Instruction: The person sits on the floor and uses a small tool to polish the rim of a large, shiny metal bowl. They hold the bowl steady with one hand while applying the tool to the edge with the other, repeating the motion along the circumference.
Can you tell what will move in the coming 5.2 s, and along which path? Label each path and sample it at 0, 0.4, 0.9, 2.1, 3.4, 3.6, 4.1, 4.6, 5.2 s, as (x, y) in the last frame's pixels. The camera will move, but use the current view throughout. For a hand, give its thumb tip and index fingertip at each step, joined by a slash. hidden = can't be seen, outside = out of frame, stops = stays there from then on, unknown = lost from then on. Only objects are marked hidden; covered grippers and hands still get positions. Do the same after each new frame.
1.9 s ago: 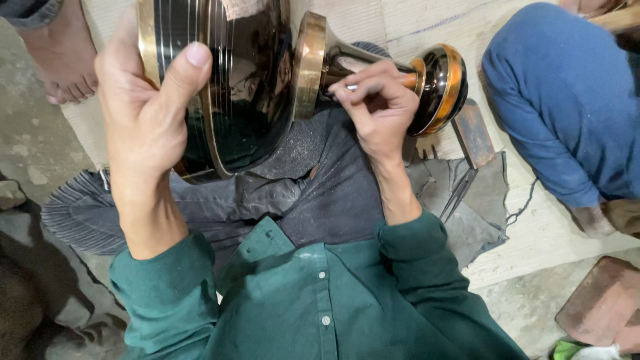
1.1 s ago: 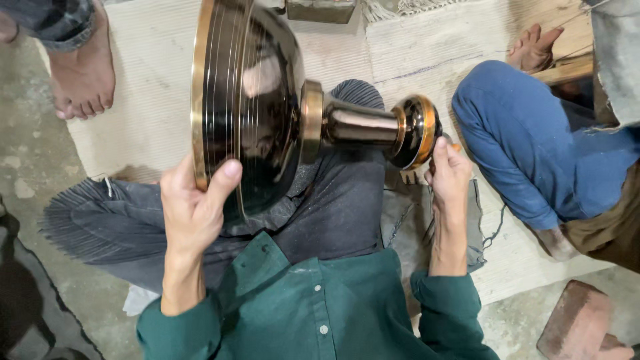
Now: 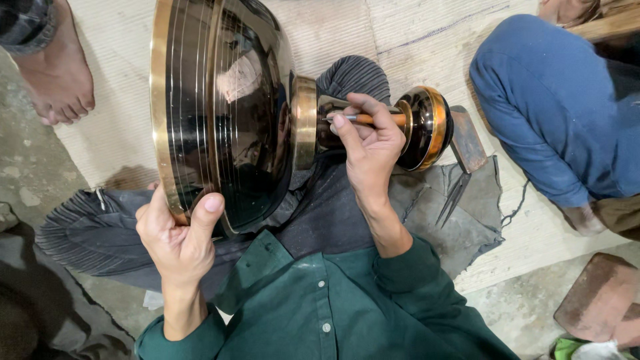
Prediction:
small orange-handled metal-tipped tool: (367, 119) (367, 117) (369, 120) (369, 123) (373, 125) (372, 127) (373, 125) (377, 128) (480, 161)
left hand: (217, 192)/(204, 177) (218, 190)/(206, 177) (224, 205)/(206, 172) (222, 183)/(201, 160) (223, 134)/(196, 139) (222, 123)/(193, 131) (219, 110)/(191, 119) (220, 116)/(194, 127) (223, 225)/(222, 219)
right hand: (338, 119)/(351, 96) (337, 116)/(353, 100) (339, 116)/(355, 112) (338, 122)/(359, 133) (344, 122)/(364, 138) (342, 123)/(364, 140) (343, 122)/(363, 139) (348, 126)/(370, 141) (452, 137)/(456, 128)

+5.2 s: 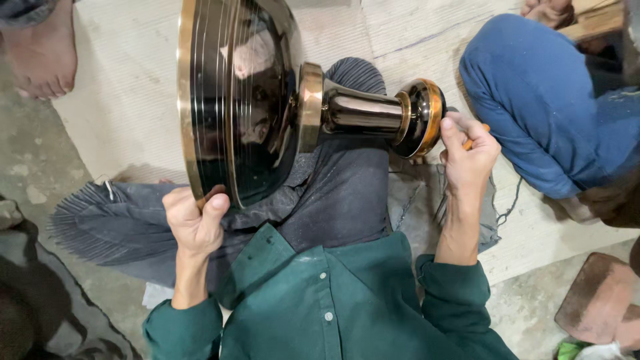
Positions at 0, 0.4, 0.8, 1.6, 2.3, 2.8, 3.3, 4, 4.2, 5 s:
small orange-handled metal-tipped tool: (470, 142) (458, 133) (440, 119) (364, 103) (366, 104) (366, 106) (366, 107) (366, 111) (367, 109) (374, 111)
left hand: (225, 193)/(224, 194) (202, 121)/(208, 163) (224, 160)/(215, 153) (227, 173)/(209, 167) (225, 165)/(207, 163) (221, 150)/(207, 157) (218, 137)/(204, 152) (217, 118)/(203, 138) (216, 113)/(202, 134) (210, 103)/(202, 116)
right hand: (443, 119)/(446, 113) (449, 104)/(438, 125) (401, 118)/(433, 88) (339, 102)/(347, 95) (339, 101)/(354, 112) (339, 104)/(356, 118) (337, 107)/(356, 122) (338, 110)/(358, 127) (338, 107)/(358, 126) (346, 110)/(363, 125)

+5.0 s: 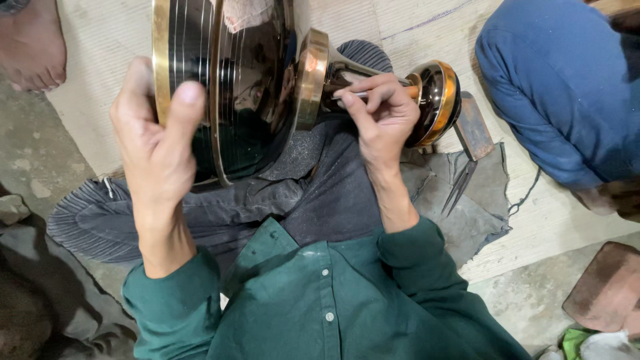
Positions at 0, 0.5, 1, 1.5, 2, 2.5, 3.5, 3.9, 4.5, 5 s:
dark shiny metal pedestal bowl with brass rim: (268, 75) (268, 75) (266, 71) (263, 76) (264, 76) (263, 72) (267, 68) (269, 66) (269, 62) (269, 58)
small orange-handled metal-tipped tool: (377, 94) (433, 101) (491, 109) (368, 73) (369, 73) (371, 72) (373, 75) (374, 78) (374, 81) (372, 84)
left hand: (192, 87)/(189, 102) (216, 177)/(208, 173) (209, 114)/(198, 104) (220, 164)/(194, 152) (220, 163)/(190, 144) (219, 155)/(192, 141) (218, 138)/(193, 144) (217, 131)/(194, 139) (214, 117)/(190, 130) (214, 101)/(188, 117)
right hand: (348, 93)/(366, 109) (462, 98)/(448, 129) (444, 97)/(471, 68) (340, 73)/(350, 50) (340, 69)/(352, 62) (343, 70)/(358, 75) (343, 75)/(363, 87) (344, 78)/(362, 91) (343, 80)/(362, 95) (343, 81)/(366, 103)

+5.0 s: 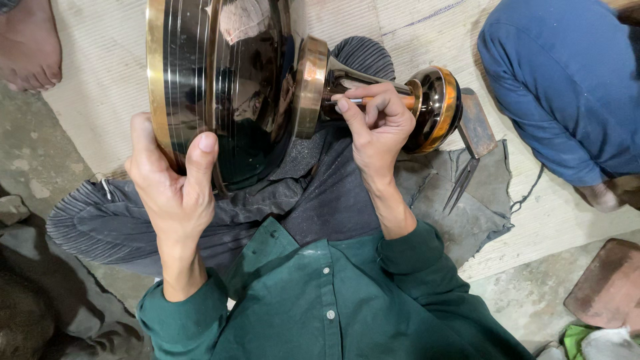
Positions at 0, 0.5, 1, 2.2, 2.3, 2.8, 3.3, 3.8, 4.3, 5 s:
small orange-handled metal-tipped tool: (372, 101) (373, 100) (375, 100) (490, 135) (494, 130) (487, 114) (380, 72) (374, 69) (374, 72) (375, 74)
left hand: (211, 131)/(186, 143) (209, 115)/(183, 130) (208, 101)/(181, 121) (219, 174)/(203, 154) (223, 178)/(210, 174) (215, 124)/(207, 123) (223, 147)/(195, 135) (227, 145)/(197, 145) (223, 141)/(193, 137) (223, 138)/(194, 129)
right hand: (343, 98)/(366, 121) (344, 96)/(367, 120) (345, 96)/(368, 120) (475, 113)/(472, 123) (491, 102)/(477, 105) (468, 97)/(451, 111) (348, 69)/(365, 39) (344, 66)/(359, 39) (343, 70)/(353, 57) (346, 72)/(355, 66)

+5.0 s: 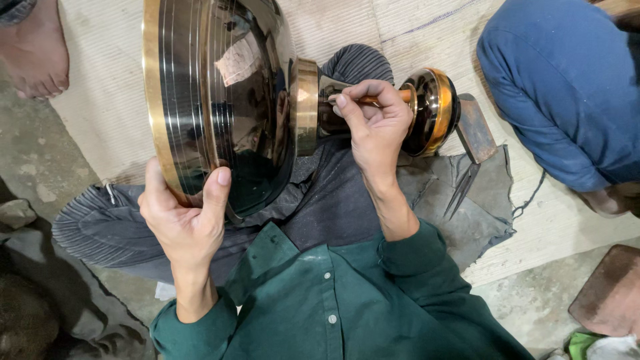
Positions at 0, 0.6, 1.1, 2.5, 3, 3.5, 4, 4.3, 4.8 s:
small orange-handled metal-tipped tool: (370, 99) (372, 105) (370, 109) (472, 135) (471, 131) (374, 102) (366, 96) stops
left hand: (224, 167)/(196, 158) (225, 161)/(197, 155) (220, 152)/(197, 152) (218, 211)/(209, 188) (192, 172)/(200, 173) (214, 184)/(202, 168) (213, 186)/(196, 179) (213, 185)/(194, 183) (212, 180)/(194, 180)
right hand: (342, 97)/(351, 92) (340, 106)/(353, 109) (339, 110)/(352, 119) (440, 117)/(452, 106) (456, 118)/(450, 133) (341, 102)/(362, 66) (339, 97)/(352, 73) (340, 95)/(349, 86) (339, 99)/(350, 100)

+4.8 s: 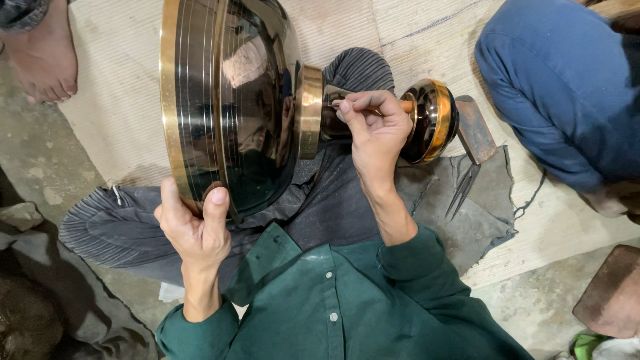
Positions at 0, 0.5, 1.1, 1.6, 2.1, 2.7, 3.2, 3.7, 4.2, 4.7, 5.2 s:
small orange-handled metal-tipped tool: (373, 106) (372, 109) (372, 114) (372, 117) (371, 118) (386, 122) (480, 128) (386, 93) (371, 90) stops
left hand: (222, 184)/(204, 184) (220, 178)/(202, 177) (215, 165)/(202, 166) (215, 158)/(200, 163) (214, 153)/(199, 162) (219, 186)/(205, 154) (210, 191)/(209, 178) (212, 170)/(219, 167) (213, 185)/(212, 166) (210, 178)/(203, 160) (211, 175)/(207, 158)
right hand: (344, 104)/(355, 105) (345, 107)/(356, 115) (343, 113)/(358, 124) (342, 117)/(356, 129) (341, 120)/(355, 132) (350, 123)/(363, 131) (452, 111)/(452, 100) (356, 97)/(371, 60) (342, 89)/(350, 74) (340, 93)/(352, 95) (342, 95)/(357, 106)

